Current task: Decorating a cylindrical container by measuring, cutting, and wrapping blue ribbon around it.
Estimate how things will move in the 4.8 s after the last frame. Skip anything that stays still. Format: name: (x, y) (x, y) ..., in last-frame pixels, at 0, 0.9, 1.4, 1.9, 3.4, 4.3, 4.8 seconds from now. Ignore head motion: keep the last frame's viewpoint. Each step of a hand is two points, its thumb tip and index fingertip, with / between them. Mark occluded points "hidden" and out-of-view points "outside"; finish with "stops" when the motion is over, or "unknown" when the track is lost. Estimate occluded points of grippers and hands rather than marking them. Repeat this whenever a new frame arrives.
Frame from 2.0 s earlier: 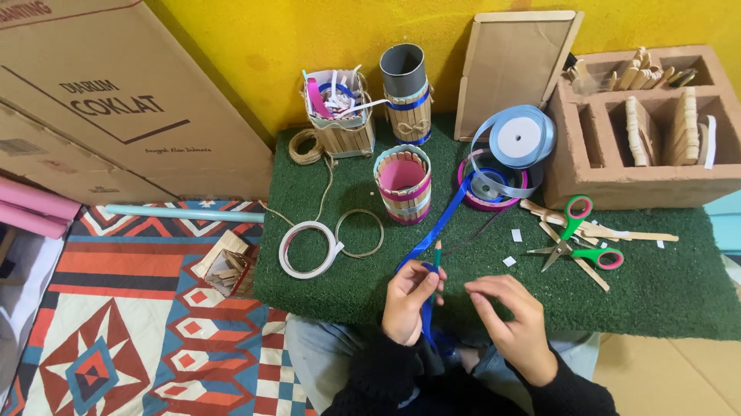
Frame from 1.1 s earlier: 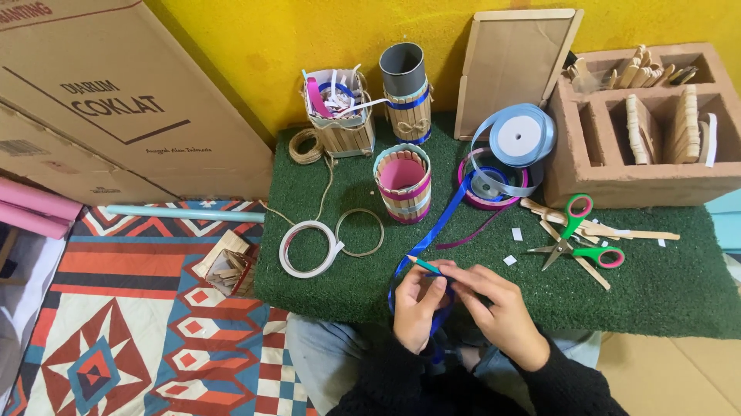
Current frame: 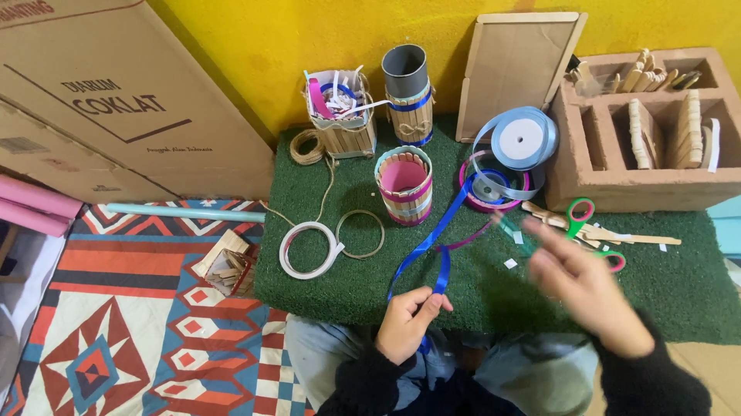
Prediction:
dark blue satin ribbon: (442, 277) (440, 289) (450, 310) (441, 287) (432, 263) stops
green pencil: (518, 236) (501, 292) (447, 297) (567, 202) (580, 68) stops
green-handled scissors: (577, 236) (577, 236) (577, 236) (577, 236) (577, 236) (591, 258) (597, 252)
left hand: (441, 297)/(450, 312) (441, 304)/(446, 296) (449, 310)/(451, 319) (435, 302)/(441, 312) (432, 277)/(438, 272) stops
right hand: (535, 264)/(522, 226) (521, 295)/(507, 252) (472, 315)/(452, 301) (580, 227)/(573, 199) (596, 258)/(569, 234) (608, 248)/(585, 240) (600, 255)/(599, 238)

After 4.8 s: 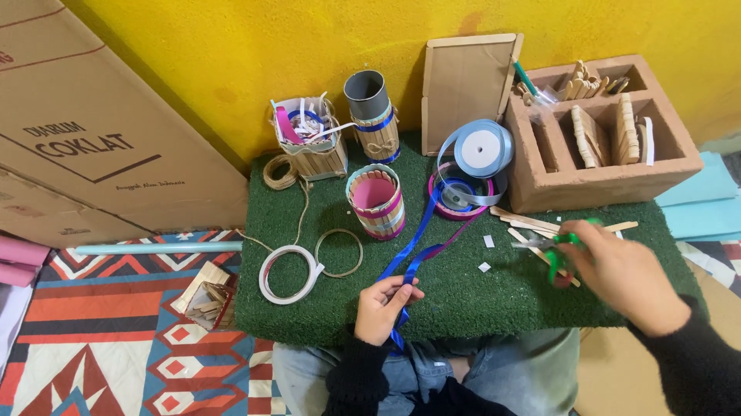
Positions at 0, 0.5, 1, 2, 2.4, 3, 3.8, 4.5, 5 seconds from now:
dark blue satin ribbon: (410, 275) (413, 278) (412, 275) (412, 277) (422, 281) (426, 290) (421, 292) (447, 305) (428, 304)
green-handled scissors: (553, 247) (455, 307) (431, 289) (461, 289) (445, 286) (439, 297) (503, 243) (493, 248) (493, 248)
left hand: (411, 287)/(417, 281) (415, 290)/(422, 289) (417, 291)/(422, 292) (407, 289)/(419, 294) (419, 294)/(427, 296) (418, 299)/(427, 296) (408, 304)/(417, 303) (433, 312)/(436, 310) (406, 314)/(406, 309)
right hand: (564, 251)/(562, 235) (456, 315)/(461, 287) (438, 289)/(444, 245) (451, 306)/(437, 288) (443, 309)/(438, 299) (443, 316)/(427, 286) (515, 265)/(507, 240) (463, 302)/(461, 277) (476, 291)/(477, 285)

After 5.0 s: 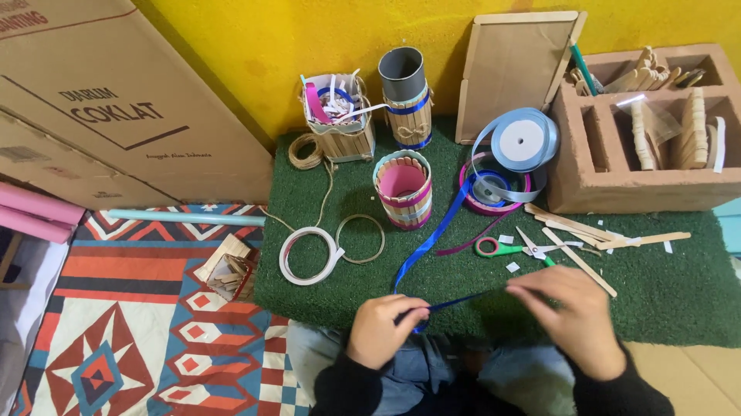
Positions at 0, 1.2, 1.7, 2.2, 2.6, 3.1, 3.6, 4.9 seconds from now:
dark blue satin ribbon: (452, 303) (424, 256) (430, 271) (428, 271) (441, 246) (433, 268) (442, 263) (438, 258)
left hand: (427, 310)/(427, 306) (379, 251)/(389, 250) (419, 273)/(423, 269) (409, 271)/(413, 262) (430, 276)/(422, 253) (440, 260)/(438, 249) (440, 259)/(444, 253) (434, 247)/(437, 246)
right hand: (506, 295)/(507, 289) (508, 264)/(494, 256) (440, 277)/(435, 258) (477, 254)/(467, 256) (467, 260)/(466, 247) (445, 278)/(458, 271) (446, 267)/(447, 246) (448, 266)/(452, 256)

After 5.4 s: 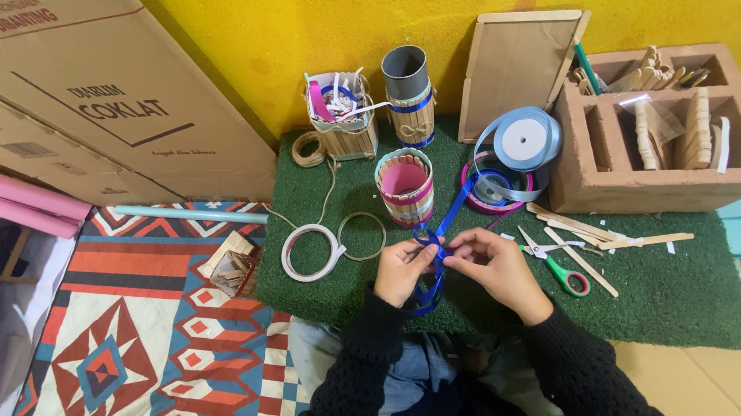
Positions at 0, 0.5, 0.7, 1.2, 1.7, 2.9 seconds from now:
dark blue satin ribbon: (438, 254) (435, 249) (425, 240) (414, 220) (415, 226) (455, 283)
left hand: (441, 245)/(438, 244) (440, 249)/(432, 237) (430, 238)/(425, 228) (414, 226)/(409, 222) (419, 234)/(413, 223) (474, 285)/(471, 269)
right hand: (445, 263)/(450, 249) (439, 259)/(438, 245) (431, 239)/(430, 233) (420, 221)/(423, 220) (421, 229)/(423, 225) (479, 291)/(475, 288)

